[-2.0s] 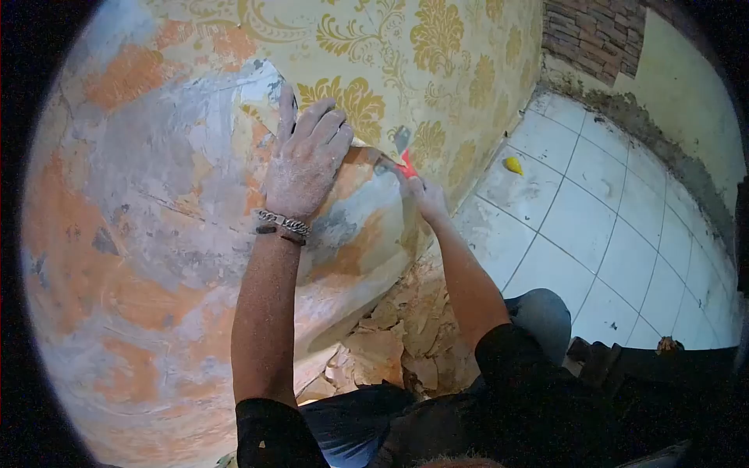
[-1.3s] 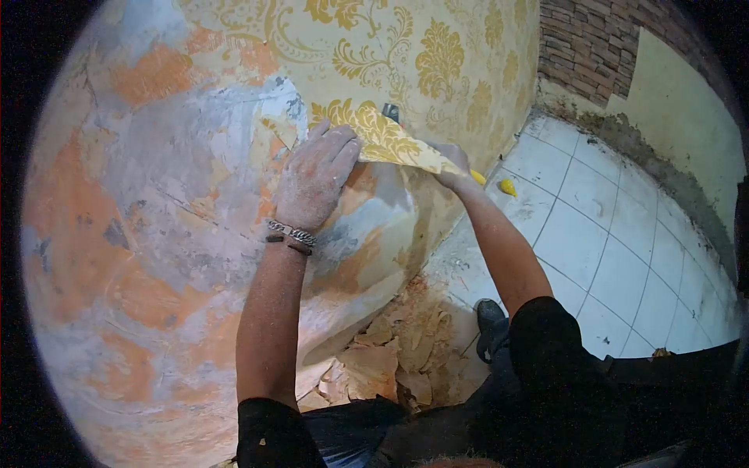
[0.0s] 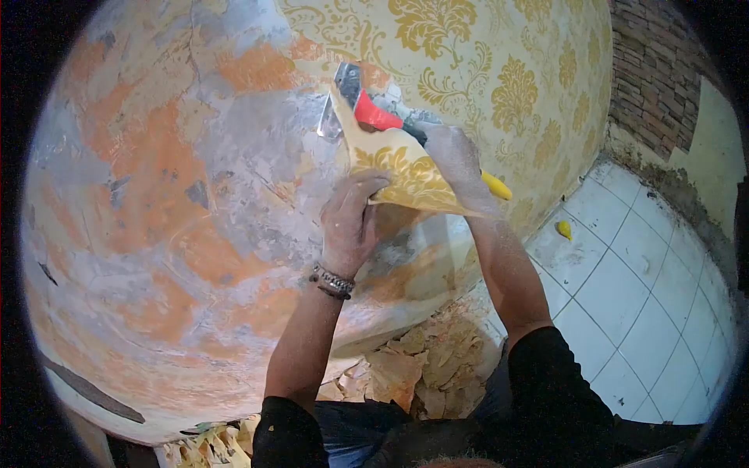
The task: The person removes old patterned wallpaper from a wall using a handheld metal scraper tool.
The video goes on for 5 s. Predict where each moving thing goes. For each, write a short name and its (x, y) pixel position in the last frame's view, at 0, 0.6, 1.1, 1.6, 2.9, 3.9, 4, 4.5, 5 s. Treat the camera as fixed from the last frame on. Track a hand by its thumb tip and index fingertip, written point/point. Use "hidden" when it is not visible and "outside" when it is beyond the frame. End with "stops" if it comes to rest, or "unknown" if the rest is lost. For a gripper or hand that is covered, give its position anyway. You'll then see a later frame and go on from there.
metal scraper with red, black and yellow handle: (415, 132) (438, 145) (438, 152) (474, 148) (373, 183) (378, 175) (385, 172) (367, 186) (384, 186)
left hand: (371, 198)/(385, 183) (437, 337)/(435, 312) (321, 215)/(312, 185) (246, 231)/(204, 198) (236, 264)/(187, 237) (224, 276)/(177, 261) (224, 274)/(177, 255) (238, 250)/(184, 232) (230, 254)/(185, 224)
right hand: (399, 142)/(415, 133) (417, 152)/(439, 145) (408, 162)/(428, 156) (452, 160)/(470, 154) (350, 197)/(378, 179) (352, 188)/(381, 171) (362, 182)/(390, 172) (337, 195)/(372, 180) (354, 206)/(391, 194)

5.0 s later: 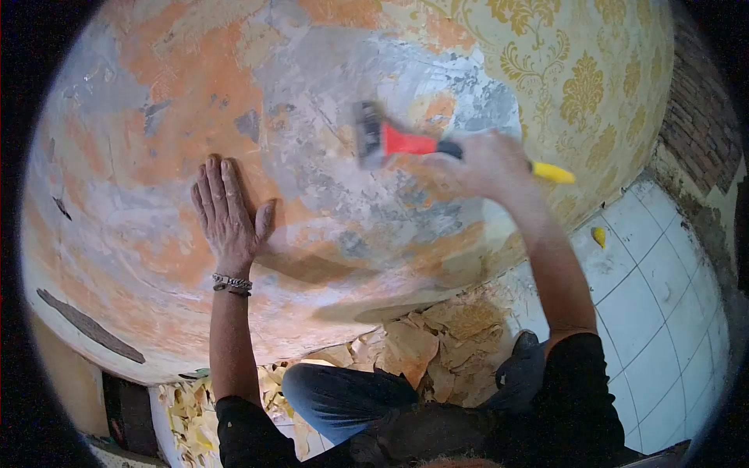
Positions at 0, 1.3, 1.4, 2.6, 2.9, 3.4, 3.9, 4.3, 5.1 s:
metal scraper with red, black and yellow handle: (454, 150) (376, 236) (370, 232) (372, 224) (373, 221) (378, 214) (390, 205) (390, 197) (403, 221)
left hand: (272, 196)/(227, 157) (373, 328)/(371, 322) (360, 320)/(361, 320) (372, 314)/(370, 315) (373, 308)/(372, 311) (378, 308)/(375, 312) (387, 301)/(384, 303) (386, 294)/(383, 299) (389, 300)/(383, 302)
right hand: (422, 164)/(458, 160) (370, 222)/(388, 170) (363, 222)/(383, 170) (364, 210)/(374, 156) (367, 207)/(375, 152) (369, 199)/(383, 143) (384, 190)/(394, 142) (382, 181)/(404, 126) (400, 205)/(413, 167)

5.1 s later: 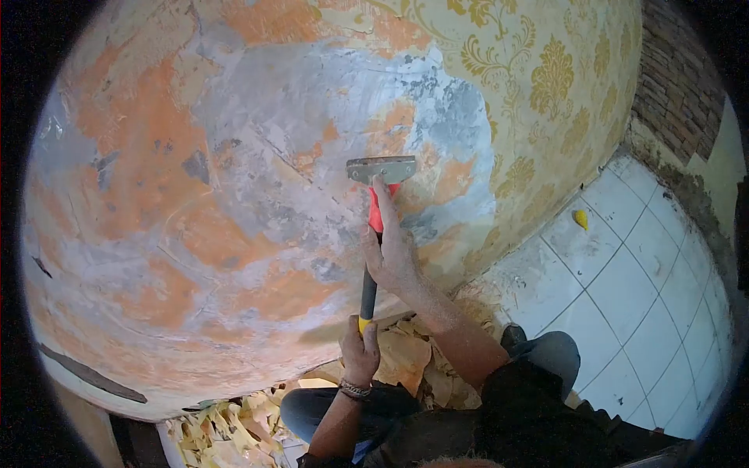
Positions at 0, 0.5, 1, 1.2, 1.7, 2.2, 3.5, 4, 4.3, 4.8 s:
metal scraper with red, black and yellow handle: (374, 240) (394, 224) (398, 208) (403, 197) (373, 267) (373, 258) (363, 255) (400, 181) (392, 261) (381, 280)
left hand: (372, 321)/(366, 322) (392, 320)/(385, 322) (392, 305)/(387, 311) (398, 294)/(392, 298) (367, 348)/(362, 347) (360, 333)/(354, 335) (349, 339)/(343, 340) (370, 272)/(360, 274) (357, 339)/(350, 337) (350, 355)/(342, 354)
right hand: (367, 227)/(377, 184) (390, 204)/(402, 156) (395, 191)/(404, 144) (400, 167)/(413, 119) (370, 253)/(389, 212) (368, 243)/(387, 207) (356, 236)/(383, 195) (401, 152)/(431, 115) (397, 242)/(421, 215) (385, 261)/(412, 230)

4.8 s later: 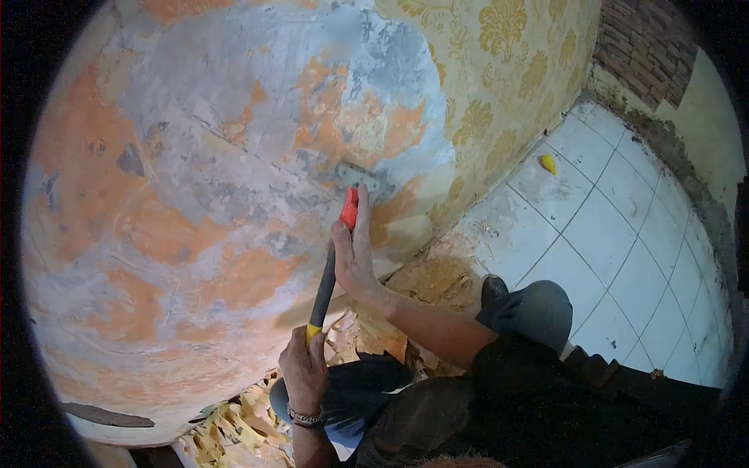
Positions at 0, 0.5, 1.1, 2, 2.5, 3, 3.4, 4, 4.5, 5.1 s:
metal scraper with red, black and yellow handle: (339, 246) (340, 237) (353, 220) (393, 172) (355, 245) (380, 207) (384, 215) (396, 169) (341, 265) (333, 265)
left hand: (321, 332)/(314, 331) (320, 320)/(311, 321) (332, 307)/(318, 309) (364, 253)/(350, 250) (334, 328)/(323, 328) (351, 286)/(340, 288) (359, 299)/(349, 297) (361, 252)/(352, 252) (329, 344)/(323, 342) (332, 339)/(326, 336)
right hand: (340, 224)/(365, 188) (341, 213)/(362, 182) (358, 191)/(380, 162) (404, 136)/(433, 106) (361, 225)/(386, 191) (383, 184)/(402, 162) (390, 188)/(412, 160) (405, 135)/(439, 111) (338, 247)/(366, 211) (334, 245)/(354, 208)

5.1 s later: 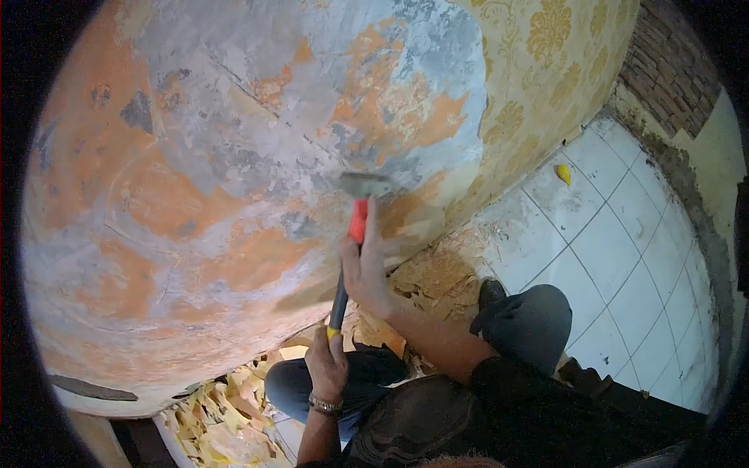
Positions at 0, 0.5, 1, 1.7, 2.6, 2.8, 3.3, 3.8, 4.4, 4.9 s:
metal scraper with red, black and yellow handle: (351, 253) (357, 237) (290, 211) (224, 172) (319, 188) (343, 207) (347, 182) (358, 180) (371, 202) (336, 42)
left hand: (340, 332)/(333, 328) (353, 319)/(344, 316) (334, 290)/(340, 289) (299, 263)/(317, 260) (373, 262)/(377, 259) (382, 276)/(383, 272) (398, 267)/(395, 262) (394, 264)/(395, 261) (399, 272)/(391, 264) (382, 182)/(380, 178)
right hand: (357, 233)/(383, 195) (343, 223)/(370, 174) (254, 208)/(255, 140) (176, 172)/(163, 92) (279, 187)/(273, 119) (315, 211)/(316, 152) (312, 170)/(309, 99) (324, 160)/(333, 93) (341, 185)/(352, 131) (297, 9)/outside

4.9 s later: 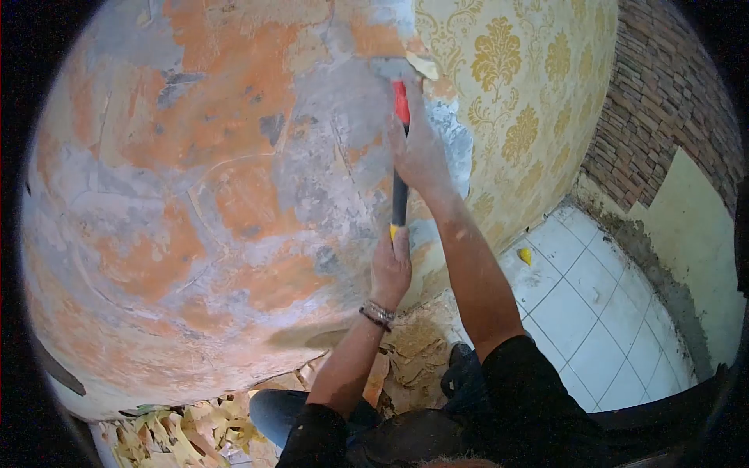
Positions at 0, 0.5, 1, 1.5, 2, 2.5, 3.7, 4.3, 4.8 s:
metal scraper with red, black and yellow handle: (401, 140) (409, 101) (406, 96) (392, 114) (379, 96) (389, 74) (380, 56) outside (330, 19)
left hand: (404, 231)/(398, 232) (400, 190)/(398, 197) (397, 192)/(392, 191) (394, 219)/(384, 216) (379, 212)/(377, 213) (388, 189)/(384, 191) (418, 190)/(409, 192) (384, 107)/(380, 107) (355, 158)/(345, 145)
right hand: (393, 117)/(417, 75) (401, 71)/(425, 42) (400, 63)/(426, 25) (381, 82)/(407, 38) (368, 65)/(392, 22) (379, 30)/outside (356, 9)/outside outside outside

